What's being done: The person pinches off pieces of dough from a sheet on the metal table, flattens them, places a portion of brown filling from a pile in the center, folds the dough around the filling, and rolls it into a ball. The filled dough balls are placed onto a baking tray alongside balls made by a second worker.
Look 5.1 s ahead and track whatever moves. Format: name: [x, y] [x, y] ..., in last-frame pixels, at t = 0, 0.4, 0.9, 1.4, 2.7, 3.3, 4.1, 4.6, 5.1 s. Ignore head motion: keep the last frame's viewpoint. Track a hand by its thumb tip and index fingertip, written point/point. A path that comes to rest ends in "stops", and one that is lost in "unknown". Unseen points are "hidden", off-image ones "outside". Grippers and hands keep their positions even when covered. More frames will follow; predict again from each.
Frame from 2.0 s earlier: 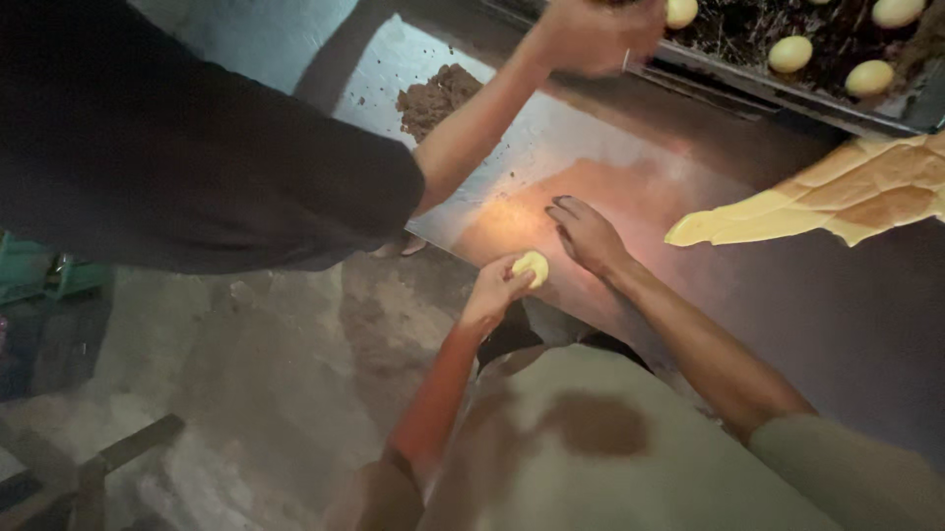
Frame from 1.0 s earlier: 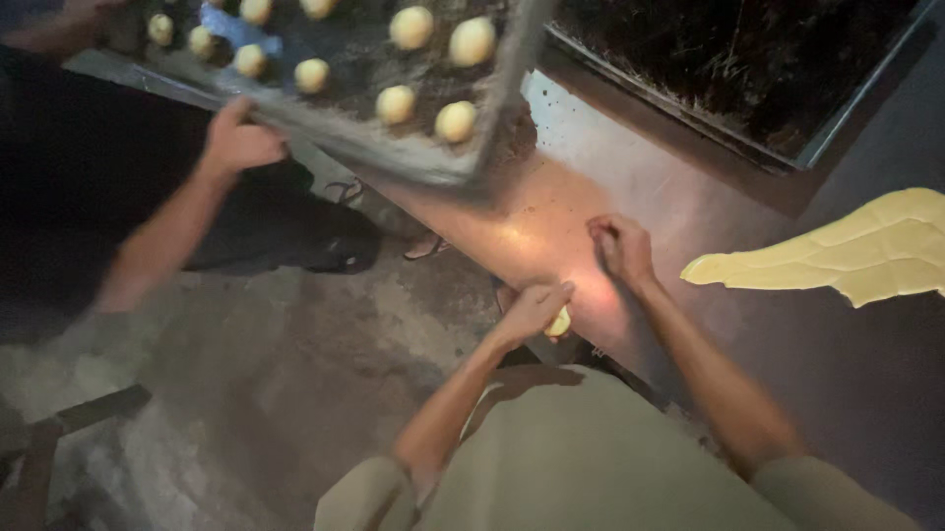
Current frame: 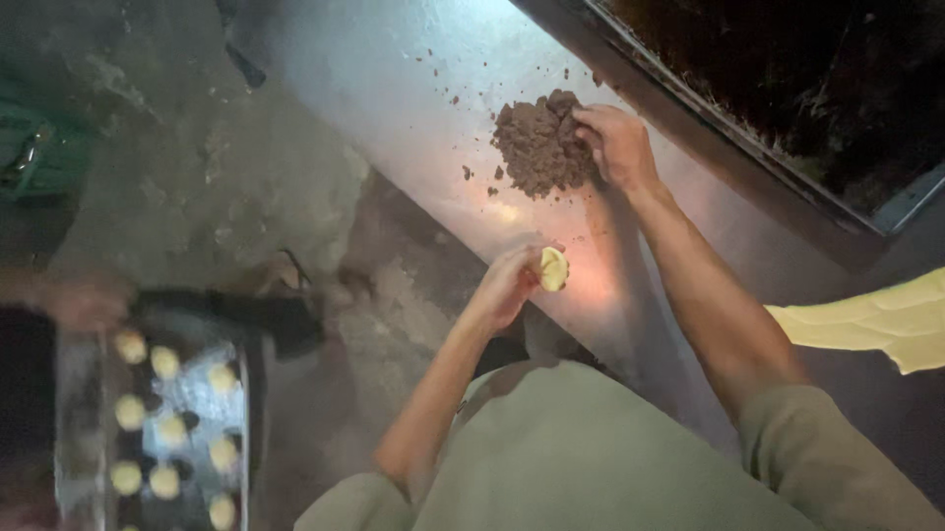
small yellow dough piece: [552, 268] [531, 233] [528, 193] [568, 193] [518, 227] [646, 217] [741, 388] [739, 387] [748, 387]
pinch of brown filling: hidden hidden [612, 128] [570, 190] [515, 228] [647, 219] hidden hidden hidden
left hand: [537, 252]/[560, 248] [528, 220]/[537, 225] [522, 158]/[532, 187] [556, 188]/[567, 177] [515, 228]/[523, 217] [638, 216]/[652, 201] [739, 388]/[754, 383] [729, 384]/[754, 373] [736, 390]/[763, 376]
right hand: [584, 132]/[578, 112] [582, 133]/[582, 116] [599, 133]/[606, 112] [577, 201]/[576, 185] [609, 93]/[592, 59] [655, 223]/[675, 195] [752, 381]/[763, 366] [746, 394]/[737, 387] [749, 392]/[759, 378]

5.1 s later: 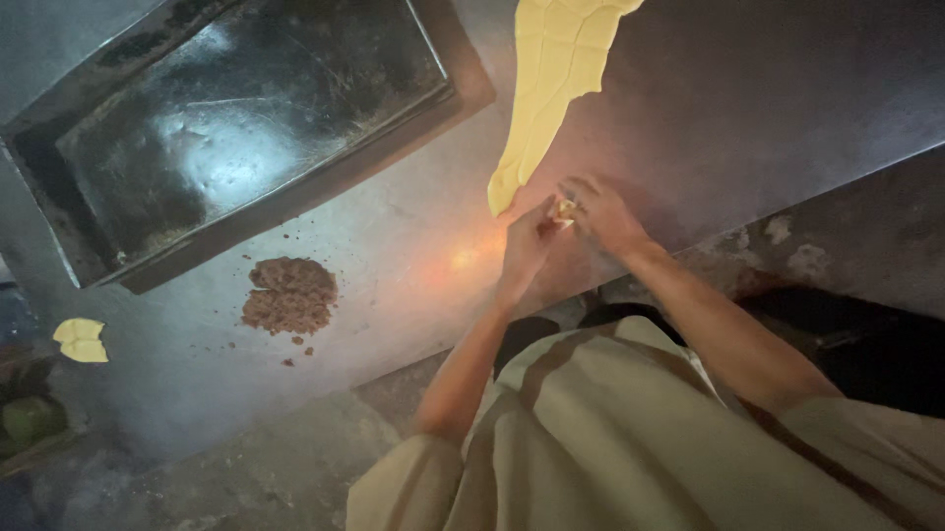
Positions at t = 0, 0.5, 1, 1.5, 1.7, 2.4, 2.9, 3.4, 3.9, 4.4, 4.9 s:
small yellow dough piece: [565, 211] [564, 215] [580, 201] [633, 181] [628, 182] [630, 187] hidden hidden hidden [474, 4] [396, 68]
left hand: [561, 224]/[557, 197] [554, 219]/[554, 203] [538, 231]/[523, 200] [516, 173]/[495, 171] [508, 175]/[493, 171] [476, 237]/[474, 226] [444, 280]/[445, 269] [469, 291]/[470, 281] [465, 281]/[465, 271] [412, 331]/[414, 318] [401, 360]/[403, 351]
right hand: [572, 211]/[565, 196] [571, 214]/[564, 209] [593, 200]/[588, 192] [653, 185]/[638, 177] [642, 183]/[635, 177] [647, 171]/[643, 165] [616, 166]/[611, 141] [614, 179]/[609, 164] [612, 124]/[626, 117] [466, 54]/[473, 1] [580, 115]/[592, 111]

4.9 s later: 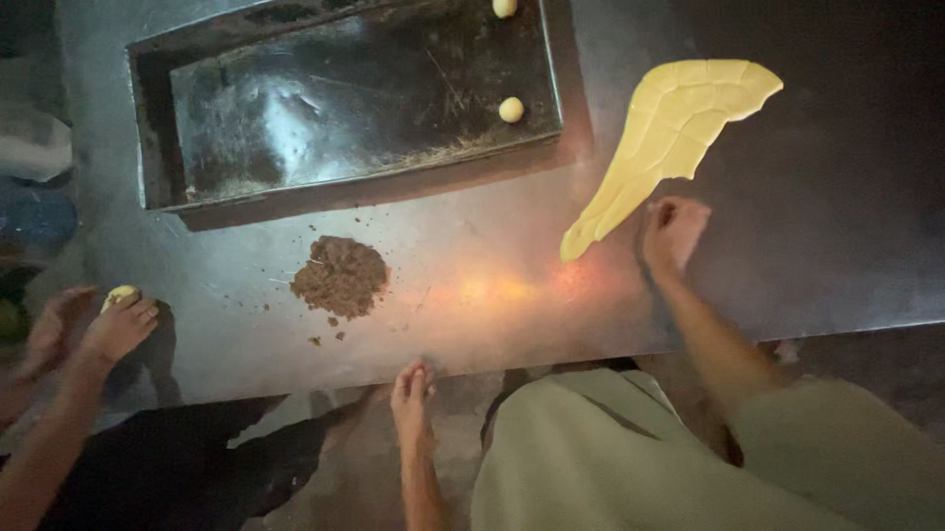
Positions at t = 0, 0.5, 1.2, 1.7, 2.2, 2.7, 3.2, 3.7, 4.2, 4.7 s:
small yellow dough piece: hidden [670, 171] [557, 304] [440, 376] [421, 369] [411, 353] [429, 307] [422, 279] [580, 252] [630, 279]
pinch of brown filling: hidden hidden hidden hidden hidden [370, 220] [410, 250] [432, 273] [585, 255] [629, 281]
left hand: [418, 370]/[420, 363] [525, 309]/[528, 299] [547, 281]/[565, 277] [420, 364]/[440, 358] [392, 344]/[415, 362] [382, 337]/[408, 336] [415, 302]/[431, 299] [427, 289]/[423, 267] [574, 257]/[577, 238] [622, 280]/[621, 268]
right hand: [652, 198]/[663, 198] [669, 162]/[683, 155] [577, 301]/[561, 289] [353, 257]/[347, 243] [350, 240]/[342, 234] [368, 228]/[363, 218] [414, 261]/[407, 246] [427, 291]/[416, 271] [592, 263]/[594, 245] [638, 292]/[635, 272]

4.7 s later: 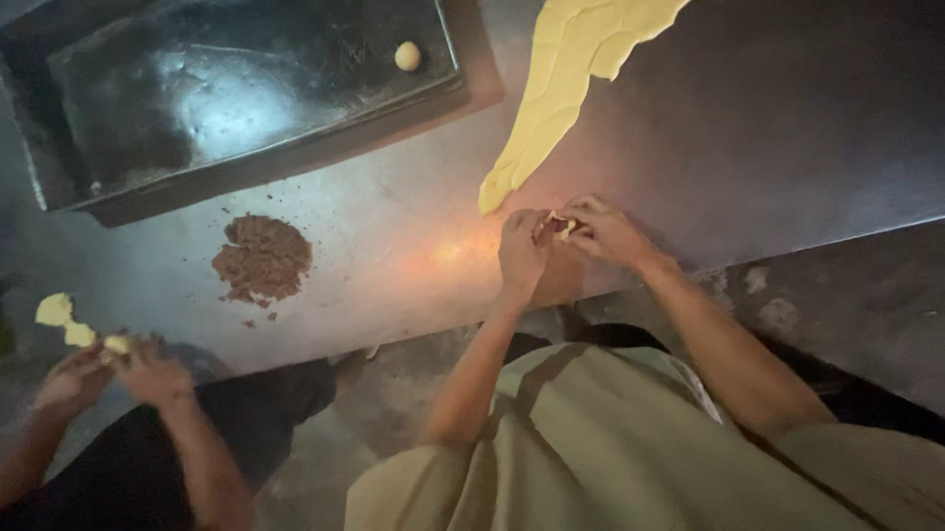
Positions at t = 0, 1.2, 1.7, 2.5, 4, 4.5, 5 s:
small yellow dough piece: [558, 224] [553, 214] [554, 221] [553, 221] [621, 199] [626, 201] [637, 209]
left hand: [548, 226]/[546, 213] [537, 221]/[547, 198] [542, 231]/[549, 208] [541, 222]/[550, 208] [445, 289]/[445, 278] [444, 292]/[448, 283] [432, 278]/[438, 267]
right hand: [569, 236]/[564, 216] [562, 210]/[559, 198] [560, 213]/[558, 206] [559, 219]/[555, 210] [630, 202]/[622, 201] [640, 203]/[632, 203] [654, 186]/[652, 177]

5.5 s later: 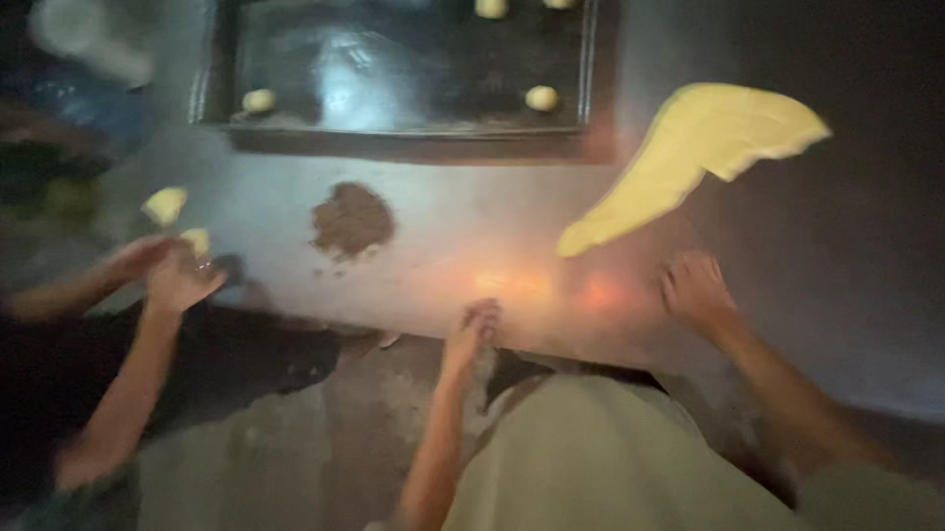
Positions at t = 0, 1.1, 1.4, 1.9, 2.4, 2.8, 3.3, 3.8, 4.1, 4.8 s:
small yellow dough piece: hidden [607, 168] [487, 64] [474, 103] stops
small yellow dough piece: hidden hidden hidden hidden [786, 124] [890, 243] [622, 304] [435, 319] [415, 324] [428, 319]
left hand: [482, 312]/[490, 303] [478, 301]/[484, 293] [424, 310]/[432, 302] [434, 306]/[443, 301] [482, 332]/[486, 324] [546, 293]/[552, 290] [603, 280]/[635, 297] [439, 315]/[440, 308] [419, 326]/[422, 314] [423, 325]/[425, 304]
right hand: [674, 276]/[678, 261] [602, 196]/[612, 164] [457, 88]/[480, 51] [732, 203]/[757, 201] [764, 121]/[791, 112] [870, 247]/[875, 240] [621, 318]/[620, 295] [412, 239]/[412, 228] [391, 234]/[380, 222] [416, 208]/[409, 202]

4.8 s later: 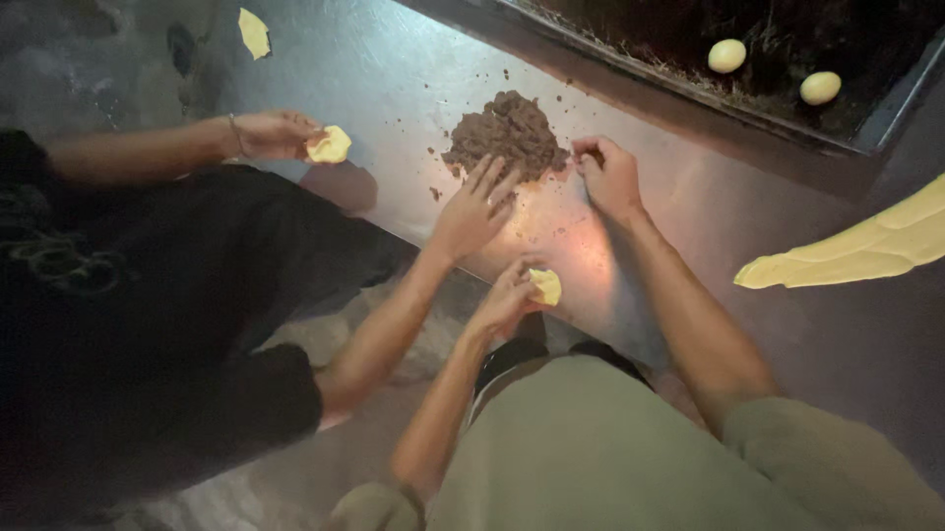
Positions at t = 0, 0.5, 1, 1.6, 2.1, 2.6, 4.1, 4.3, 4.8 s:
small yellow dough piece: [543, 286] [538, 293] [532, 234] [529, 212] [671, 259] [758, 339] [833, 364] [838, 358] [824, 349]
pinch of brown filling: [582, 158] [580, 161] [582, 171] [528, 212] [667, 260] hidden hidden hidden hidden
left hand: [536, 290]/[544, 267] [535, 259]/[546, 283] [531, 231]/[532, 226] [525, 211]/[529, 196] [667, 258]/[675, 237] [739, 339]/[750, 325] [629, 306]/[631, 293] [627, 316]/[628, 303] [615, 313]/[615, 300]
right hand: [581, 155]/[573, 143] [586, 157]/[585, 136] [590, 167]/[587, 154] [565, 181]/[557, 158] [679, 288]/[682, 249] [772, 336]/[783, 313] [835, 376]/[835, 361] [856, 362]/[853, 351] [828, 355]/[826, 345]

